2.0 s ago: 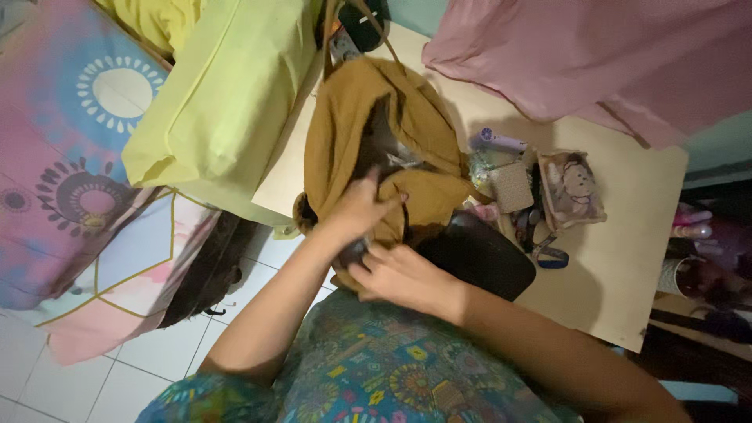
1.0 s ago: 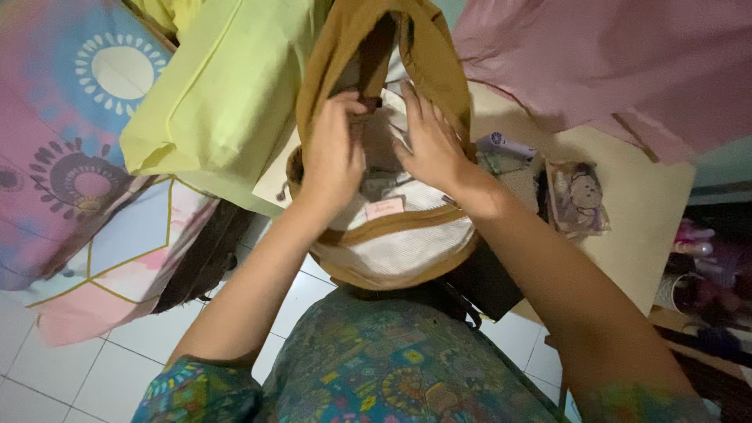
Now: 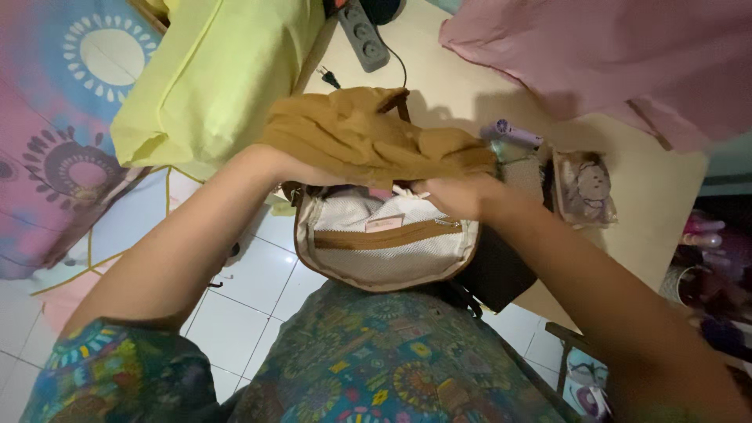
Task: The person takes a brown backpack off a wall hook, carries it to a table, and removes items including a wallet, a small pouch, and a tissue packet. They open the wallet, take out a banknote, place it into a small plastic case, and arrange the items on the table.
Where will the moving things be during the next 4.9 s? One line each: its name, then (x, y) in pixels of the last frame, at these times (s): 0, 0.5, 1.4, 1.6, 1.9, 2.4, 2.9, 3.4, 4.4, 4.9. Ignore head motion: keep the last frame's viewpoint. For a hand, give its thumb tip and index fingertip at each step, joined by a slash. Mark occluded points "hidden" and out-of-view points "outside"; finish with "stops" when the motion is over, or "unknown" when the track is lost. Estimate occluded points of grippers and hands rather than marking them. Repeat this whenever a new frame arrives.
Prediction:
brown backpack: (382, 176) (384, 168) (383, 167) (381, 167) (383, 165) (399, 110) (276, 41) (238, 76) (251, 82) (246, 84)
dark brown leather handbag: (498, 273) (498, 273) (498, 273) (498, 273) (498, 273) (498, 273) (498, 273) (498, 273) (486, 256) (550, 259)
left hand: (365, 140)/(387, 106) (347, 177)/(349, 167) (326, 220)/(348, 207) (253, 191)/(204, 111) (306, 234)/(296, 148) (323, 147)/(316, 116) (186, 70)/(146, 44) (186, 117)/(132, 141) (345, 175)/(342, 132) (402, 232)/(399, 223)
right hand: (423, 196)/(415, 197) (416, 155)/(418, 142) (445, 201)/(405, 164) (476, 212)/(497, 186) (453, 199)/(433, 196) (476, 203)/(433, 187) (585, 255)/(553, 243) (561, 245)/(536, 239) (471, 273)/(509, 234) (515, 284)/(539, 257)

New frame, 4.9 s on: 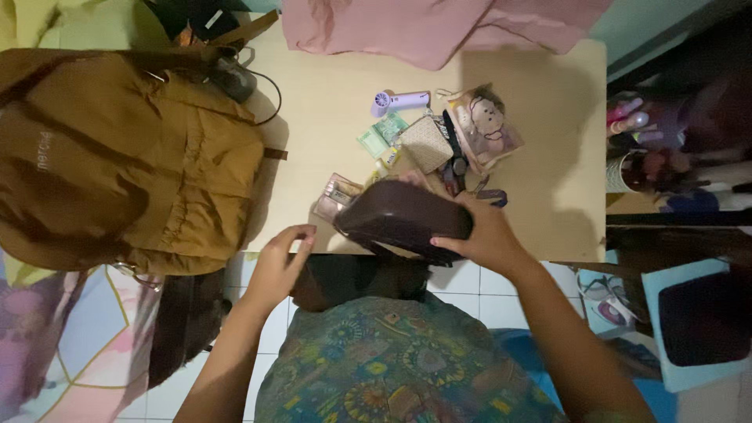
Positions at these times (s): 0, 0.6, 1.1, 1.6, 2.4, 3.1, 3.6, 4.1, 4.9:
dark brown leather handbag: (403, 220) (409, 171) (325, 240) (308, 220) (280, 203) (269, 194) (286, 165) (293, 134) (242, 152)
left hand: (310, 240)/(310, 232) (337, 182)/(386, 200) (184, 164)/(291, 147) (301, 261)/(247, 149) (307, 215)/(252, 163) (322, 240)/(236, 168) (267, 214)/(252, 188) (189, 166)/(167, 158) (189, 198)/(203, 216)
right hand: (434, 245)/(452, 210) (456, 200)/(483, 134) (398, 189)/(402, 198) (446, 174)/(445, 127) (332, 206)/(348, 171) (361, 196)/(374, 142) (307, 199)/(343, 157) (395, 144)/(381, 126) (334, 159)/(335, 128)

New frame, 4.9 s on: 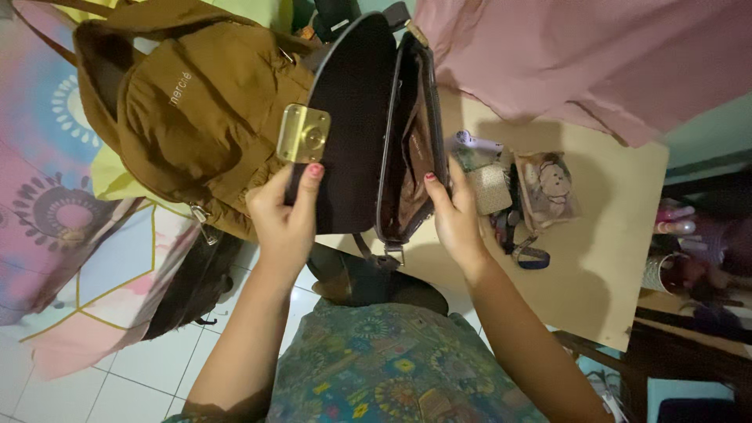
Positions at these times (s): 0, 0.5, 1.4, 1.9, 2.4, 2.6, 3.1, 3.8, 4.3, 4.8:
dark brown leather handbag: (382, 141) (379, 139) (341, 164) (336, 170) (346, 174) stops
pink card holder wallet: hidden hidden (409, 204) (409, 204) (406, 197) (404, 201) (464, 161) (509, 135) (485, 154) (454, 154)
left hand: (315, 166)/(313, 186) (289, 147)/(293, 169) (357, 194)/(323, 147) (316, 186)/(319, 168) (368, 227)/(368, 211) (378, 248)/(376, 238) (446, 233)/(425, 156) (460, 215)/(475, 139) (451, 234)/(439, 123) (424, 239)/(464, 142)
right hand: (429, 174)/(435, 147) (432, 181)/(439, 150) (374, 193)/(386, 168) (410, 220)/(412, 208) (396, 222)/(410, 204) (399, 225)/(416, 208) (438, 205)/(447, 189) (494, 188)/(498, 161) (477, 201)/(511, 150) (456, 211)/(471, 167)

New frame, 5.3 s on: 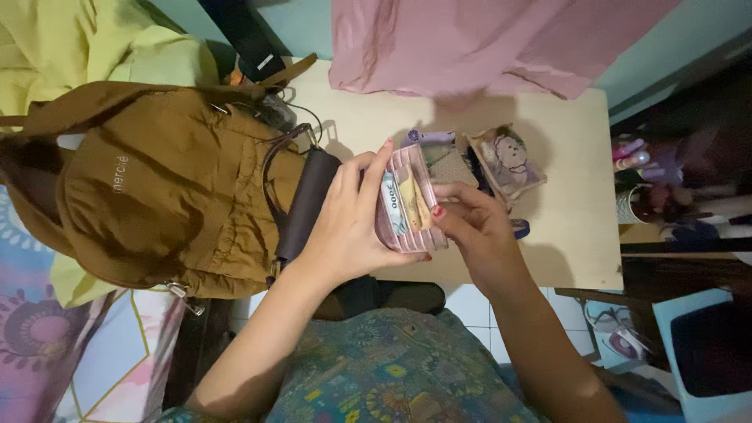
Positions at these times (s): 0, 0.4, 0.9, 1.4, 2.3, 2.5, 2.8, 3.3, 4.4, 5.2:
pink card holder wallet: (408, 200) (390, 200) (392, 217) (390, 210) (391, 225) (391, 225) (391, 225) (391, 225) (391, 225) (383, 221)
folded green banknote: (418, 155) (418, 155) (409, 171) (419, 164) (421, 181) (417, 187) (413, 188) (403, 194) (436, 204) (479, 199)
left hand: (426, 259)/(387, 144) (404, 247)/(368, 165) (401, 247)/(379, 199) (396, 223)/(376, 194) (409, 180)/(420, 173) (387, 161)/(415, 174) (401, 180)/(413, 170) (400, 179)/(405, 171) (395, 182)/(393, 165) (387, 239)/(397, 209)
right hand: (439, 211)/(430, 194) (457, 176)/(455, 163) (418, 187)/(422, 178) (415, 171)/(415, 164) (439, 192)/(433, 163) (449, 197)/(421, 175) (456, 200)/(447, 152) (420, 206)/(422, 205) (439, 214)/(432, 194) (478, 209)/(476, 202)

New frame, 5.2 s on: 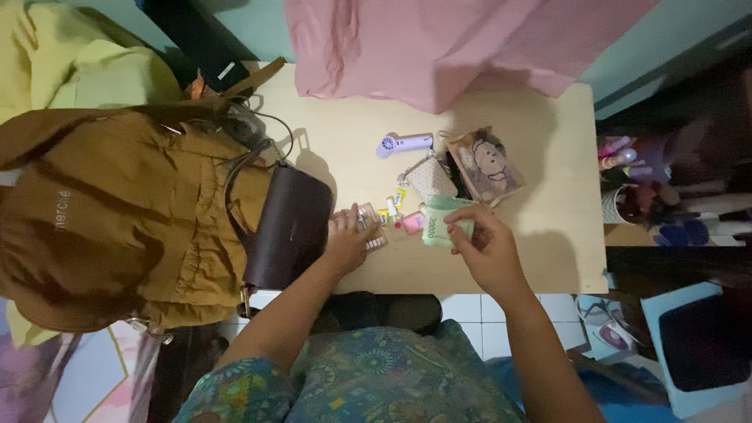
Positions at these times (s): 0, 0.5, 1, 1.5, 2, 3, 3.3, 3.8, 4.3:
pink card holder wallet: (363, 229) (375, 215) (361, 203) (351, 212) (353, 215) (361, 208) (364, 197) (371, 193) (374, 196)
folded green banknote: (448, 221) (460, 208) (432, 210) (389, 205) (377, 208) (399, 193) (396, 188) (402, 186) (393, 183)
left hand: (367, 249)/(377, 217) (378, 251)/(372, 191) (389, 253)/(358, 176) (379, 256)/(357, 190) (382, 254)/(344, 192) (388, 250)/(359, 183) (384, 241)/(361, 175) (386, 245)/(361, 164) (390, 249)/(360, 159)
right hand: (449, 229)/(447, 221) (462, 219)/(450, 213) (448, 230)/(420, 219) (414, 250)/(383, 226) (414, 250)/(376, 220) (406, 229)/(392, 218) (400, 225)/(394, 216) (406, 187)/(431, 167) (398, 188)/(410, 176)

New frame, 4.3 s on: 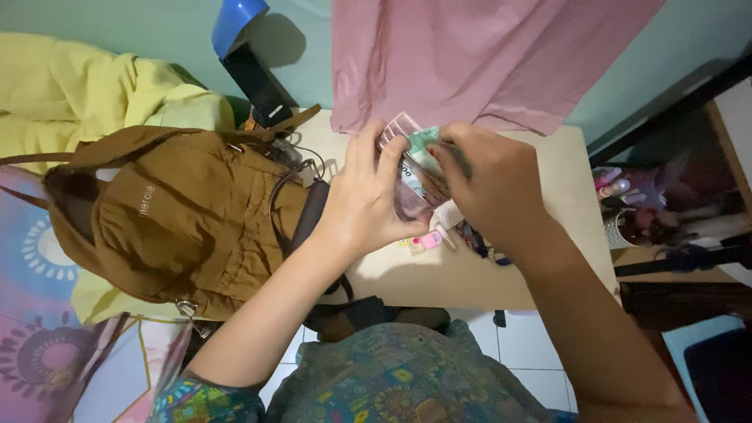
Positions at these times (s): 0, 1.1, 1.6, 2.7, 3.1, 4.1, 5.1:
pink card holder wallet: (410, 168) (408, 170) (405, 169) (416, 162) (419, 168) (424, 174) (386, 210)
folded green banknote: (428, 148) (416, 140) (417, 146) (424, 139) (424, 143) (431, 142) (400, 188)
left hand: (421, 219)/(402, 136) (420, 221)/(394, 133) (424, 225)/(405, 128) (425, 228)/(398, 138) (437, 226)/(401, 162) (406, 191)/(369, 118) (384, 205)/(370, 194)
right hand: (432, 151)/(441, 142) (430, 153)/(431, 141) (430, 162)/(434, 148) (442, 180)/(449, 149) (444, 181)/(450, 162) (453, 182)/(460, 156) (404, 220)/(402, 202)

